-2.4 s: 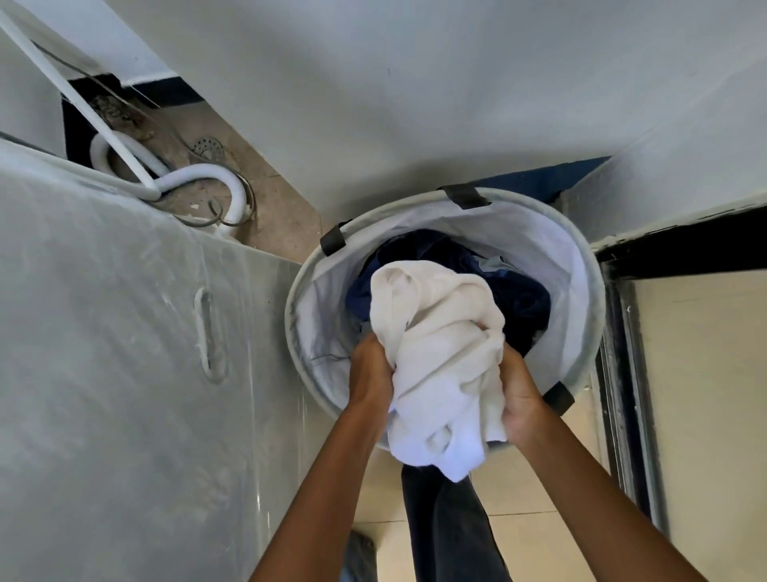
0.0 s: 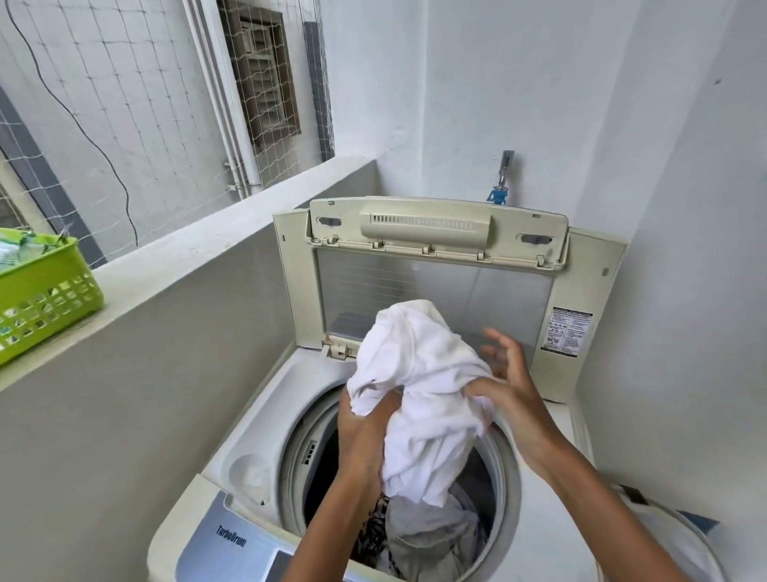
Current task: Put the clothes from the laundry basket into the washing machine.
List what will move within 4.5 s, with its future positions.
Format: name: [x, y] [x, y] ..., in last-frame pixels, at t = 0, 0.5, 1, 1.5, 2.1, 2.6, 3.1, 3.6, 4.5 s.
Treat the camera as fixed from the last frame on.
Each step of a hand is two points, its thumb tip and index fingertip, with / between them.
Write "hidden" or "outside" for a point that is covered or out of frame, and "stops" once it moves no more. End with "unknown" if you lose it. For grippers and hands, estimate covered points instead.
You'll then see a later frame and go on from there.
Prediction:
white t-shirt: [419, 396] [418, 404] [456, 404] [449, 403] [427, 385] [423, 377] [389, 356] [387, 527] [387, 527]
left hand: [409, 382]/[398, 385] [396, 382]/[329, 355] [406, 398]/[391, 366] [416, 389]/[376, 343] [341, 306]/[325, 291] [318, 266]/[306, 289] [317, 205]/[334, 219] [366, 512]/[352, 503] [643, 518]/[652, 498]
right hand: [464, 386]/[478, 328] [422, 362]/[441, 351] [455, 288]/[466, 278] [445, 277]/[442, 250] [490, 309]/[508, 276] [498, 295]/[507, 315] [449, 263]/[428, 247] [448, 511]/[459, 520] [639, 498]/[626, 485]

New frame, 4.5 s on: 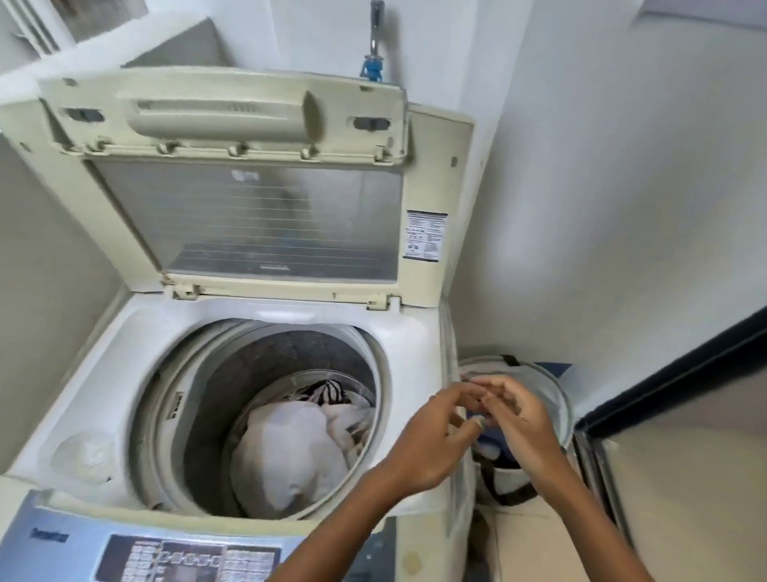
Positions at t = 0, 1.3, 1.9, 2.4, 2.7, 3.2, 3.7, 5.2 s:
navy and blue color-block shirt: [491, 444] [493, 418] [516, 409] [521, 402] [525, 398] [550, 327] [469, 324] [197, 349]
left hand: [478, 413]/[489, 392] [481, 434]/[480, 433] [495, 397]/[495, 403] unknown
right hand: [481, 392]/[470, 384] [483, 432]/[485, 430] [539, 399]/[546, 402] unknown

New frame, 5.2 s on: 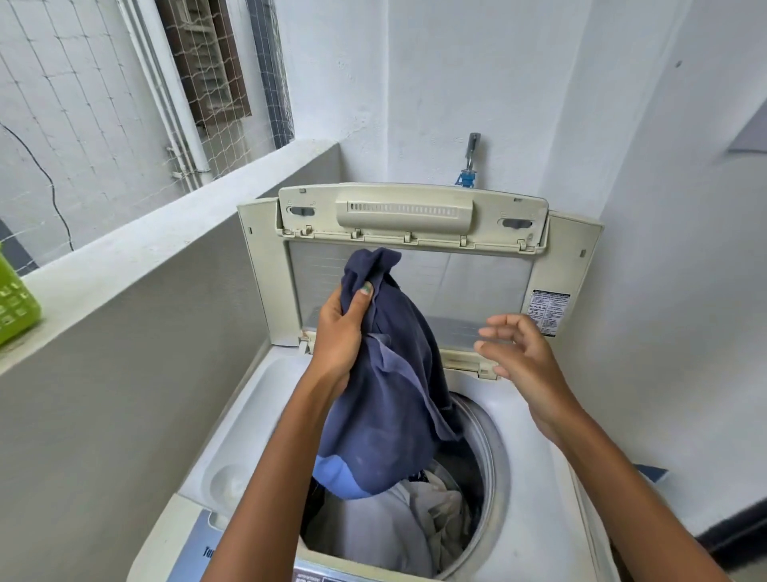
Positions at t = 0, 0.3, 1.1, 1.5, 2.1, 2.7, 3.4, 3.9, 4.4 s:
navy and blue color-block shirt: [383, 390] [389, 379] [438, 356] [438, 361] [415, 383] [393, 406] [416, 475] stops
left hand: [367, 284]/[377, 281] [353, 250]/[365, 250] [295, 283]/[295, 288] [256, 239]/[254, 239] [292, 236]/[317, 258] [374, 347]/[377, 316] [416, 454]/[418, 429] [624, 452]/[631, 429] [665, 526]/[652, 517]
right hand: [473, 342]/[484, 323] [417, 429]/[424, 328] [562, 280]/[546, 283] [565, 297]/[584, 289] [504, 245]/[483, 244] [394, 361]/[398, 306] [449, 458]/[442, 429] [630, 461]/[626, 430] [679, 542]/[669, 523]

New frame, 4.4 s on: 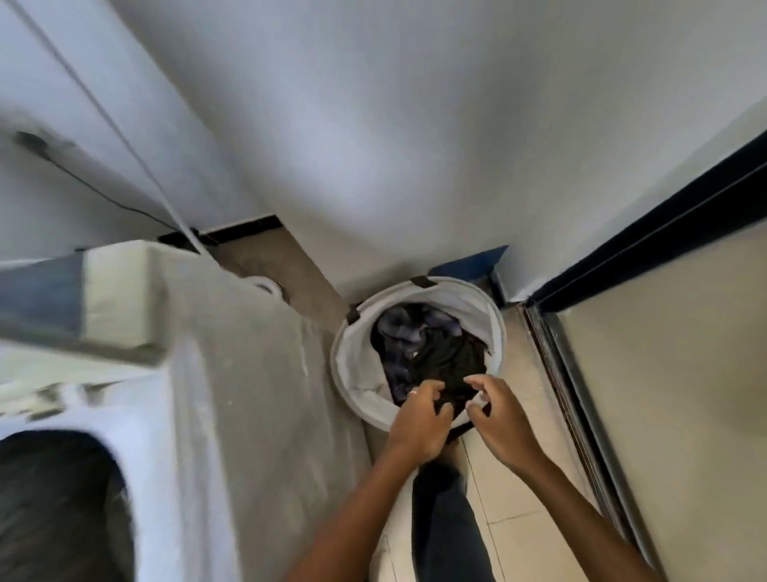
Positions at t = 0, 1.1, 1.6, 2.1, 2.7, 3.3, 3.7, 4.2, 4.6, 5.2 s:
olive gray FINISH STRONG t-shirt: [453, 358] [440, 380] [431, 402] [430, 373] [428, 339] [383, 358] outside outside outside hidden
left hand: [450, 402]/[445, 383] [419, 380]/[420, 384] [423, 364]/[433, 369] [402, 350]/[418, 353] [419, 316]/[411, 319] [316, 397]/[321, 372] outside unknown
right hand: [469, 405]/[463, 382] [426, 375]/[448, 366] [431, 366]/[433, 353] [449, 327]/[431, 337] [431, 317]/[424, 312] [341, 426]/[346, 360] unknown

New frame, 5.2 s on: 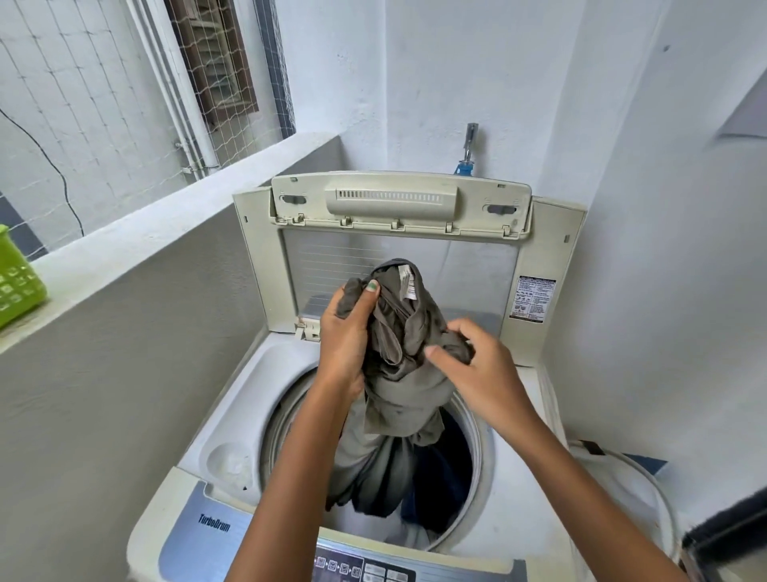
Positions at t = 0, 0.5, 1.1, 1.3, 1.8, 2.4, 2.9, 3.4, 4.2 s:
olive gray FINISH STRONG t-shirt: [395, 378] [418, 381] [427, 391] [422, 382] [413, 337] [396, 340] [403, 513] stops
left hand: [379, 287]/[381, 283] [354, 299]/[355, 303] [377, 365]/[354, 332] [347, 353]/[323, 350] [269, 238]/[267, 259] [274, 204]/[294, 213] [382, 482]/[353, 506] [409, 427]/[418, 431] [715, 513]/[695, 509]
right hand: [423, 349]/[437, 340] [487, 282]/[470, 283] [468, 292]/[475, 289] [480, 257]/[479, 261] [542, 215]/[563, 257] [517, 184]/[475, 215] [446, 461]/[461, 470] [447, 417]/[433, 412] [698, 516]/[684, 504]

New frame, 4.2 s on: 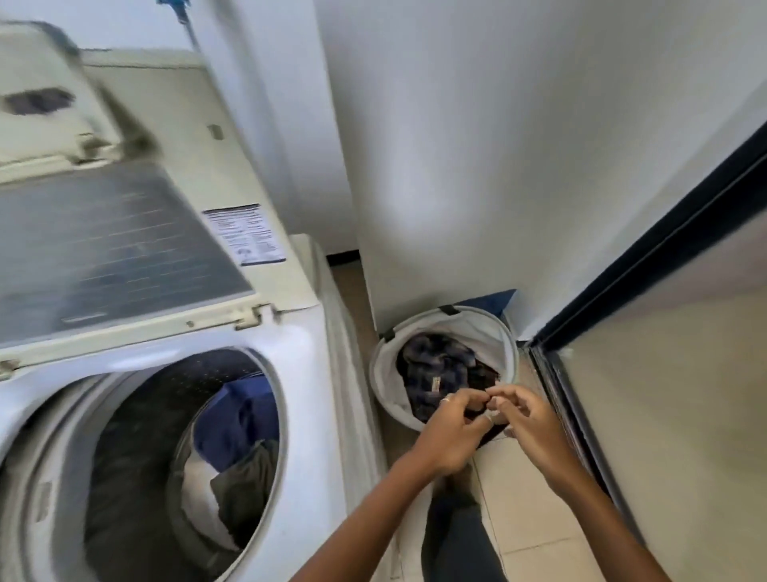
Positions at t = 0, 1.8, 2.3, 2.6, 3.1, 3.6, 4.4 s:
khaki brown shorts: hidden [467, 363] [454, 394] [456, 373] [461, 327] [422, 352] [52, 470]
right hand: [497, 402]/[484, 397] [471, 363]/[457, 350] [449, 365]/[451, 370] unknown

